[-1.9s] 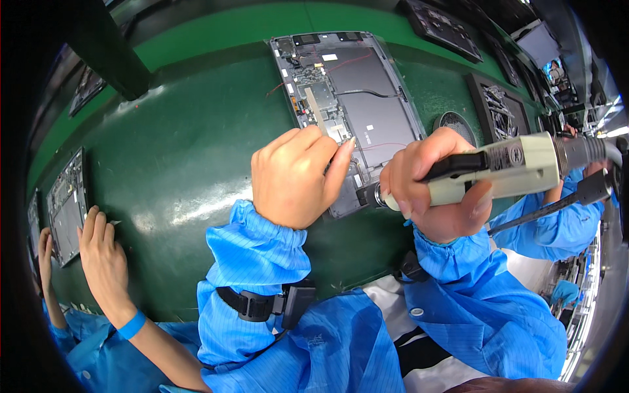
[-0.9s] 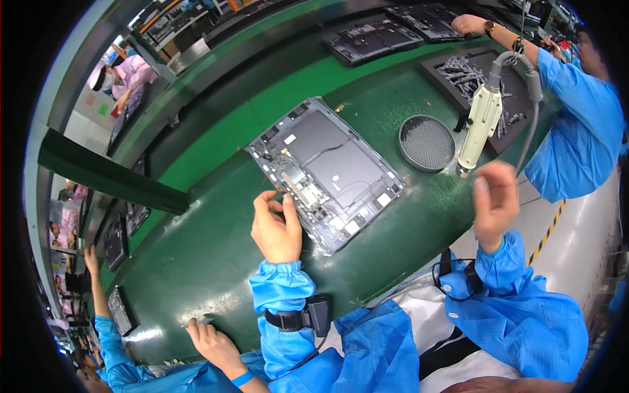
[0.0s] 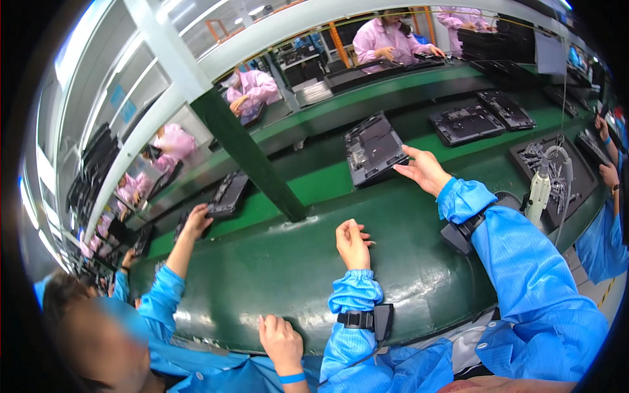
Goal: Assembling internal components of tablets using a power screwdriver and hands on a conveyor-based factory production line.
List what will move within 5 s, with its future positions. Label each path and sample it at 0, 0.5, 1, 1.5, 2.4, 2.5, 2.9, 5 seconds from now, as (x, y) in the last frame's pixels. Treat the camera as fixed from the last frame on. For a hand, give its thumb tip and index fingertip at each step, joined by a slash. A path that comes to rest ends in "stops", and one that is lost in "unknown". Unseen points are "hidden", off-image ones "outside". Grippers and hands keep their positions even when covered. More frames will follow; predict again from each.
open gray tablet chassis: (374, 148) (351, 155) stops
left hand: (351, 218)/(354, 219) (383, 238)/(379, 239) (376, 236)/(372, 236) (381, 237)/(377, 240) (404, 228)/(399, 228) (402, 229)/(398, 229) (396, 226)/(393, 228) (230, 292)/(231, 294)
right hand: (403, 145)/(398, 149) (405, 249)/(404, 246) (399, 242)/(395, 242) (422, 210)/(418, 213) (438, 214)/(435, 216) (436, 216)/(434, 218) (440, 217)/(439, 221) unknown

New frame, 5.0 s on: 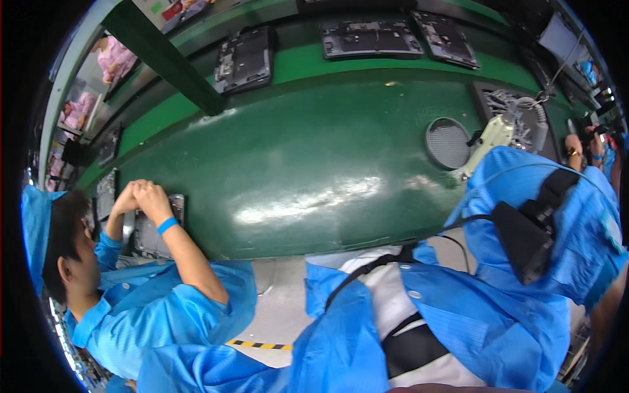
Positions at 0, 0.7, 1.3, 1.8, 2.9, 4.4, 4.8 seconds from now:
open gray tablet chassis: (371, 37) (371, 37) (371, 37) (350, 52) (345, 137) (358, 129) (362, 131)
small black speaker module: hidden hidden hidden hidden (369, 164) (357, 186) (363, 181)
left hand: (163, 209)/(164, 211) (170, 219)/(171, 220) (171, 135)/(180, 83) (328, 62)/(295, 62) (315, 146)/(312, 147) (350, 201)/(347, 186) (345, 179)/(342, 168)

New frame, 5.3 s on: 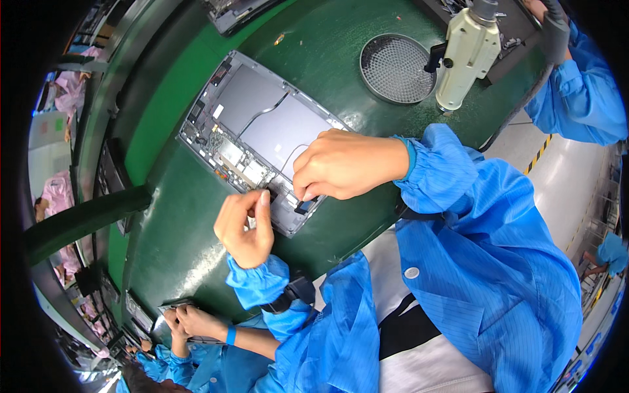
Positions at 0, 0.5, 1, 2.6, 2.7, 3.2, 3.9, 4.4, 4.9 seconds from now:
cream power screwdriver: (466, 59) (466, 59) (473, 27) (433, 37) (464, 43) (310, 162) (298, 201) (426, 27) (424, 10)
open gray tablet chassis: (263, 138) (268, 125) (277, 123) (260, 134) (262, 134) (256, 132) (262, 129) (265, 128) (277, 122)
left hand: (262, 194)/(262, 195) (299, 213)/(291, 197) (306, 207)/(297, 193) (314, 206)/(301, 191) (319, 201)/(306, 186) (321, 197)/(307, 183) (323, 198)/(308, 184) (310, 201)/(301, 187) (301, 210)/(292, 195)
right hand: (312, 198)/(310, 193) (404, 118)/(437, 99) (427, 16)/(412, 15) (404, 20)/(387, 20) (443, 16)/(410, 10) (306, 182)/(279, 147) (296, 212)/(286, 179) (375, 27)/(339, 38) (358, 19)/(363, 27)

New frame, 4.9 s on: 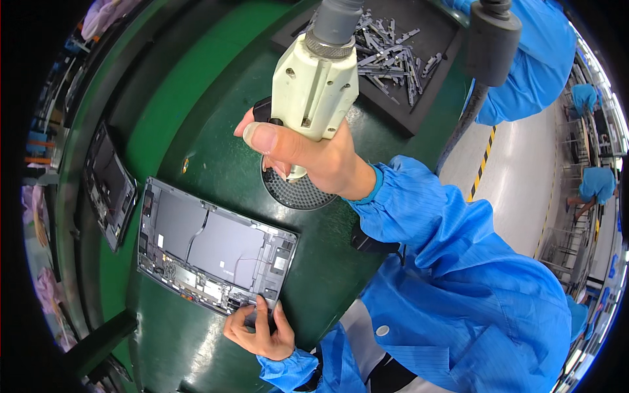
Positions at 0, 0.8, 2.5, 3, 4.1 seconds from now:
cream power screwdriver: (313, 96) (311, 90) (249, 344) (282, 280) (347, 177)
open gray tablet chassis: (216, 248) (216, 245) (188, 312) (193, 318) (106, 201)
left hand: (272, 304)/(259, 296) (275, 308)/(260, 299) (282, 300)/(262, 305) (280, 294)/(263, 298) (154, 223)/(128, 218)
right hand: (244, 138)/(258, 132) (247, 123)/(261, 118) (246, 371)/(228, 331) (258, 298)/(231, 267) (162, 183)/(169, 147)

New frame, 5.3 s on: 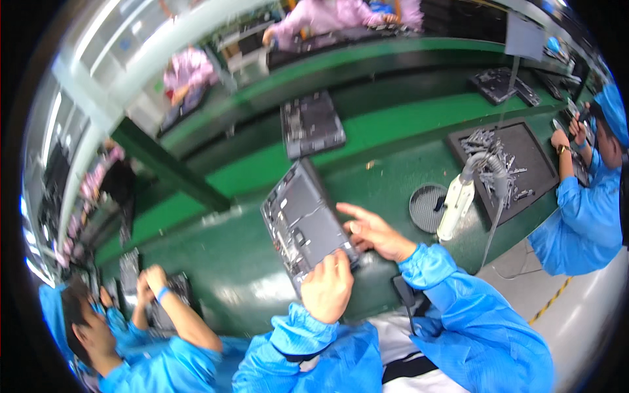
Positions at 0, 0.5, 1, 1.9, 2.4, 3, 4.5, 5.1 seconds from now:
cream power screwdriver: (455, 206) (455, 206) (455, 206) (455, 206) (455, 206) (455, 206) (473, 183) (471, 185)
open gray tablet chassis: (307, 226) (333, 247) (331, 243) (328, 241) (334, 240) (333, 241) (328, 248) (335, 242)
small black speaker module: (299, 237) (299, 237) (340, 249) (340, 294) (341, 292) (352, 290) stops
left hand: (340, 268)/(336, 248) (326, 291)/(316, 283) (329, 290)/(321, 281) (341, 304)/(331, 294) (342, 303)/(333, 293) (352, 309)/(340, 293) (329, 309)/(334, 298) (345, 308)/(347, 293)
right hand: (351, 226)/(341, 207) (367, 235)/(360, 216) (346, 252)/(337, 236) (360, 270)/(359, 261) (352, 295)/(347, 285) (362, 288)/(356, 287) (456, 173)/(450, 173) (463, 172)/(451, 170)

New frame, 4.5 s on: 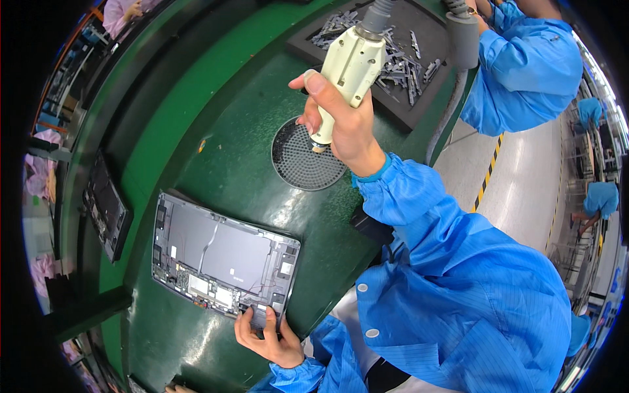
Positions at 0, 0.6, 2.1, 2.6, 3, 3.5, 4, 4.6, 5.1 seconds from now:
cream power screwdriver: (344, 81) (346, 83) (270, 323) (326, 158) (341, 97) (344, 89) (343, 85) (265, 316) (244, 339)
open gray tablet chassis: (226, 257) (224, 254) (212, 260) (220, 256) (226, 257) (224, 258) (224, 258) (218, 263) (213, 265)
left hand: (277, 318)/(270, 310) (288, 309)/(276, 299) (286, 301)/(274, 293) (285, 305)/(242, 298) (273, 310)/(235, 301) (269, 308)/(234, 304) (270, 309)/(235, 304) (281, 307)/(240, 299) (283, 304)/(243, 295)
right hand: (307, 81)/(301, 84) (319, 74)/(301, 79) (256, 352)/(251, 305) (313, 160)/(255, 158) (301, 96)/(291, 98) (305, 85)/(298, 93) (306, 83)/(300, 88) (269, 342)/(231, 296) (249, 359)/(230, 320)

